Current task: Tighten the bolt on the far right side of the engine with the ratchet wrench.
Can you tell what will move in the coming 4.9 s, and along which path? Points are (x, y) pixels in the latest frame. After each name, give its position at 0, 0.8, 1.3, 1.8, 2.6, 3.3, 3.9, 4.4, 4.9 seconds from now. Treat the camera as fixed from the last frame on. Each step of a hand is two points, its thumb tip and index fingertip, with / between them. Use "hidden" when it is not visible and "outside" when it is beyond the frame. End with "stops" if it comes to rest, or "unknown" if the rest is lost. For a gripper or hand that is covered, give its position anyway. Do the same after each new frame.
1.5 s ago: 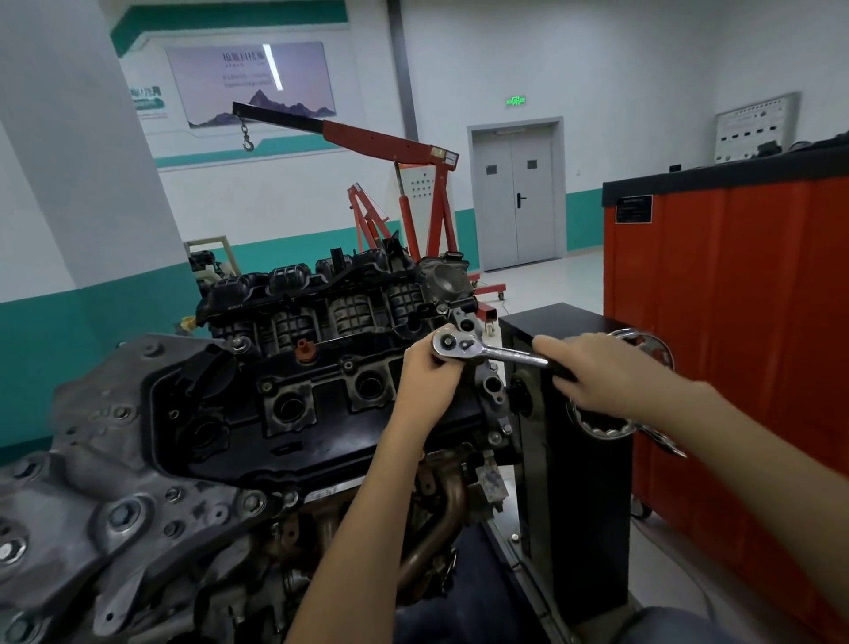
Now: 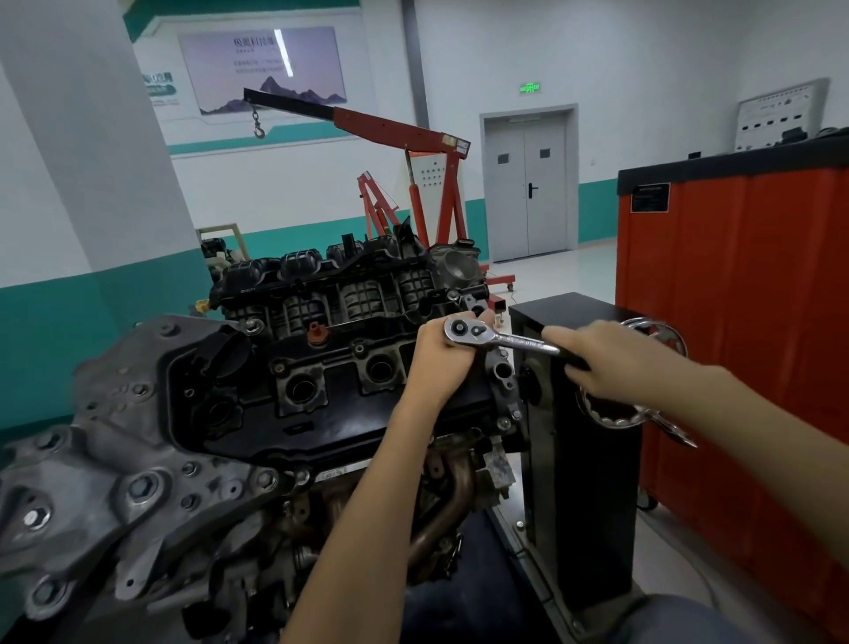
chrome ratchet wrench with black grip: (521, 344) (524, 353) (506, 382) (484, 398) (473, 399) (468, 401) (506, 373) (520, 355) (485, 390)
left hand: (490, 313)/(477, 353) (488, 316)/(478, 348) (492, 320)/(462, 343) (484, 314)/(470, 344) (486, 312)/(472, 341) (482, 313)/(467, 342) (474, 314)/(471, 346) (486, 322)/(484, 350) (481, 317)/(463, 346)
right hand: (557, 362)/(544, 348) (561, 378)/(561, 368) (523, 444)/(521, 428) (471, 467)/(477, 452) (443, 471)/(447, 455) (440, 485)/(450, 468) (511, 409)/(522, 420) (545, 384)/(554, 388) (483, 433)/(491, 443)

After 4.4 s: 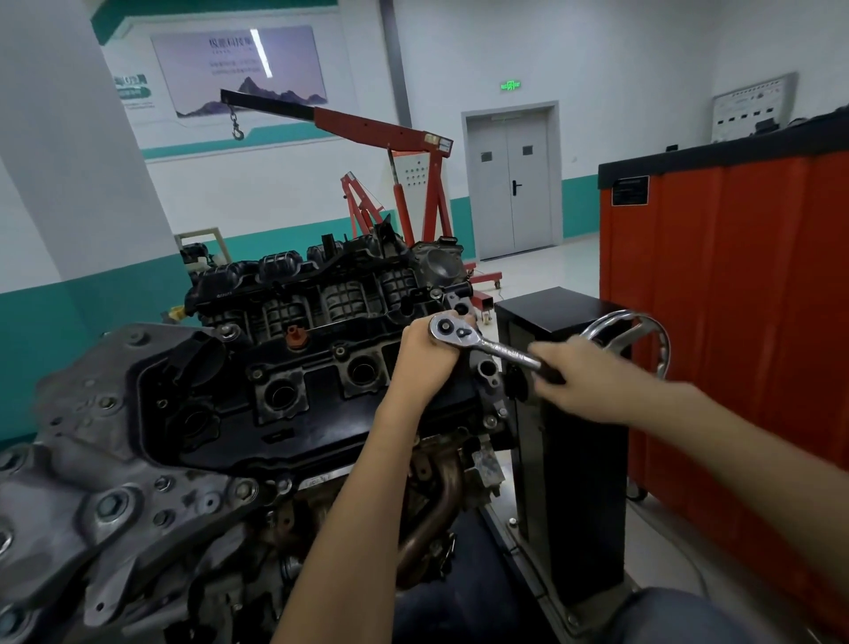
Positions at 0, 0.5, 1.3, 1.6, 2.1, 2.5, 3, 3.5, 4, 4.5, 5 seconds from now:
chrome ratchet wrench with black grip: (503, 352) (469, 389) (453, 390) (511, 342) (466, 392) (491, 350) (490, 378) (458, 398) (498, 355) (493, 377) (464, 396)
left hand: (468, 320)/(466, 349) (463, 314)/(445, 345) (463, 306)/(456, 337) (467, 324)/(473, 347) (469, 315)/(445, 344) (457, 311)/(445, 342) (470, 323)/(451, 351) (464, 314)/(449, 340) (468, 304)/(448, 340) (474, 322)/(450, 348) (470, 313)/(453, 340)
right hand: (529, 380)/(538, 384) (468, 433)/(476, 442) (444, 440)/(448, 450) (535, 356)/(540, 350) (461, 442)/(463, 446) (518, 371)/(523, 365) (506, 424)/(504, 423) (441, 457)/(439, 452) (527, 383)/(524, 375) (513, 430)/(502, 421) (445, 460)/(444, 443)

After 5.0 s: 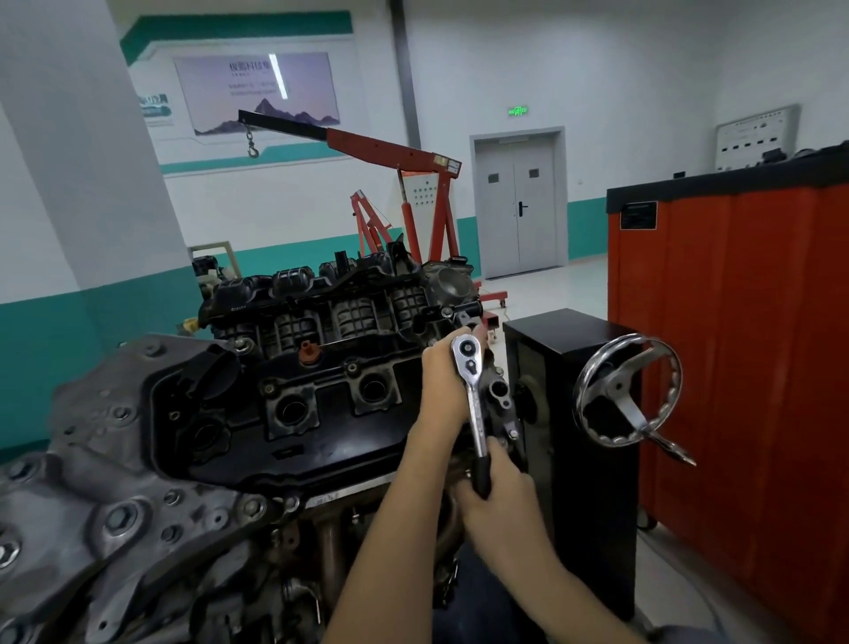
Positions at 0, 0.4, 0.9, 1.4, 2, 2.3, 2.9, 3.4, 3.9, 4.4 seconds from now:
chrome ratchet wrench with black grip: (476, 416) (524, 361) (466, 414) (503, 389) (519, 361) (471, 415) (513, 395) (527, 367) (464, 415) (515, 371)
left hand: (483, 332)/(466, 359) (473, 353)/(496, 361) (480, 333)/(468, 367) (475, 343)/(486, 363) (471, 349)/(495, 347) (478, 338)/(475, 371) (470, 351)/(485, 365) (473, 354)/(492, 360) (473, 335)/(460, 369) (462, 355)/(476, 366)
right hand: (456, 481)/(455, 464) (557, 384)/(550, 376) (449, 475)/(450, 459) (525, 441)/(528, 430) (556, 377)/(547, 361) (455, 478)/(457, 458) (532, 443)/(534, 436) (561, 396)/(544, 375) (452, 479)/(451, 453) (551, 404)/(545, 395)

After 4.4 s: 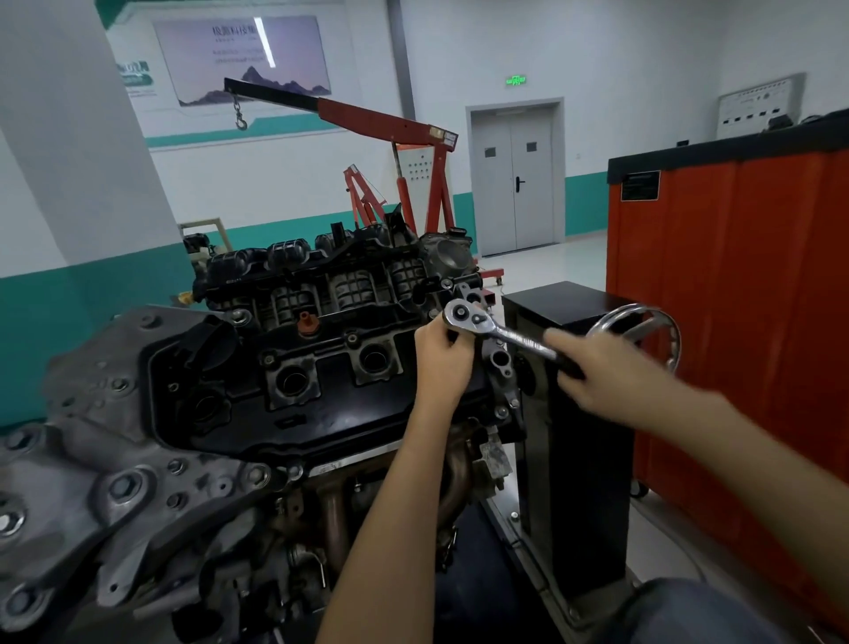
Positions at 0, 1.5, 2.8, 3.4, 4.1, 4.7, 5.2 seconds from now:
chrome ratchet wrench with black grip: (517, 340) (516, 323) (496, 373) (477, 383) (484, 383) (506, 349) (517, 351)
left hand: (464, 325)/(478, 336) (471, 313)/(492, 319) (488, 308)/(468, 336) (484, 306)/(468, 331) (480, 305)/(482, 334) (470, 314)/(482, 328) (475, 319)/(492, 335)
right hand: (553, 372)/(548, 363) (554, 336)/(542, 322) (511, 434)/(502, 417) (467, 451)/(465, 438) (480, 446)/(486, 438) (539, 391)/(546, 382) (550, 393)/(534, 376)

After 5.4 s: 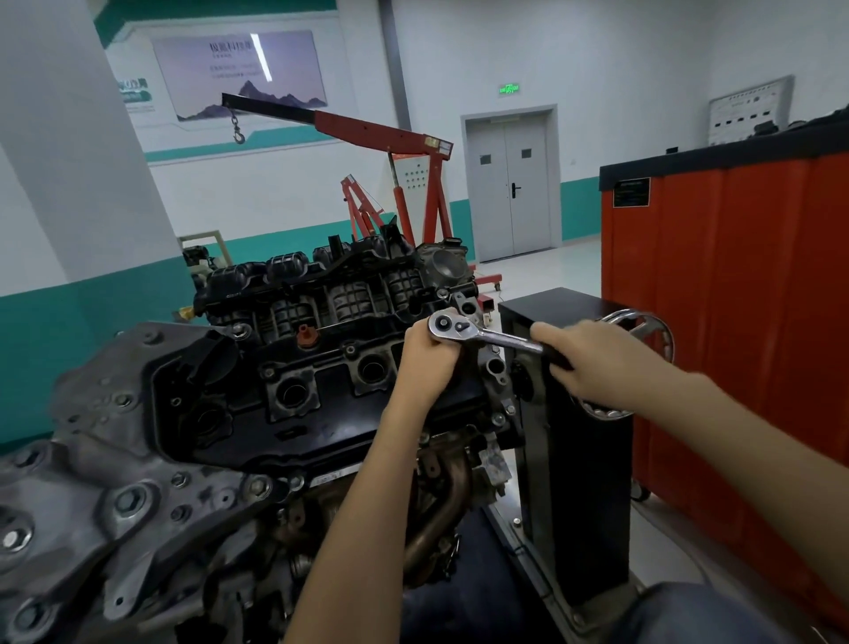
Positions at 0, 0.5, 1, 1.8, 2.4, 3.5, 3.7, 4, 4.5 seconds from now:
chrome ratchet wrench with black grip: (505, 341) (495, 379) (485, 389) (472, 389) (504, 355) (480, 389) (517, 350) (490, 372) (514, 347)
left hand: (459, 327)/(474, 343) (476, 326)/(466, 351) (470, 327)/(475, 346) (473, 319)/(463, 338) (473, 312)/(479, 340) (479, 313)/(454, 339) (475, 328)/(479, 348) (464, 308)/(457, 336) (475, 327)/(476, 351)
right hand: (545, 359)/(538, 347) (515, 437)/(505, 422) (483, 453)/(488, 441) (463, 456)/(466, 448) (538, 392)/(533, 382) (483, 451)/(482, 436) (554, 381)/(545, 369) (510, 431)/(511, 418) (555, 374)/(541, 362)

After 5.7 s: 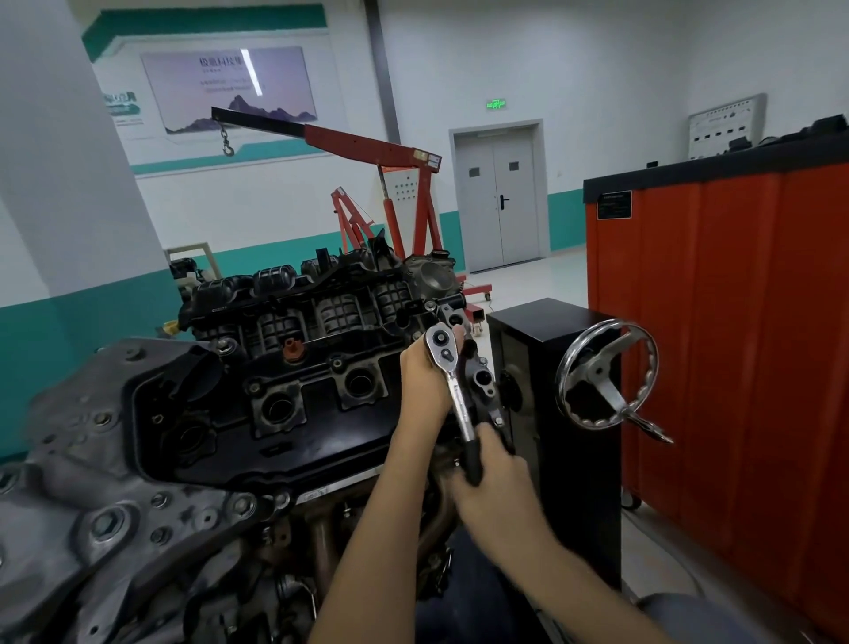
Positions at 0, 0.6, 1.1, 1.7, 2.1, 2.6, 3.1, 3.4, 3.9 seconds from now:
chrome ratchet wrench with black grip: (459, 404) (495, 371) (501, 376) (461, 399) (492, 381) (504, 371) (452, 402) (505, 361) (454, 405)
left hand: (462, 328)/(456, 362) (450, 342)/(471, 350) (458, 343)/(475, 352) (461, 333)/(463, 358) (449, 346)/(457, 361) (455, 347)/(468, 362) (455, 339)/(443, 359) (451, 347)/(457, 360) (456, 336)/(449, 362)
right hand: (451, 469)/(453, 451) (528, 408)/(527, 395) (529, 421)/(519, 407) (461, 465)/(460, 448) (520, 429)/(518, 413) (540, 418)/(521, 402) (438, 471)/(438, 437) (546, 390)/(530, 374) (441, 469)/(439, 450)

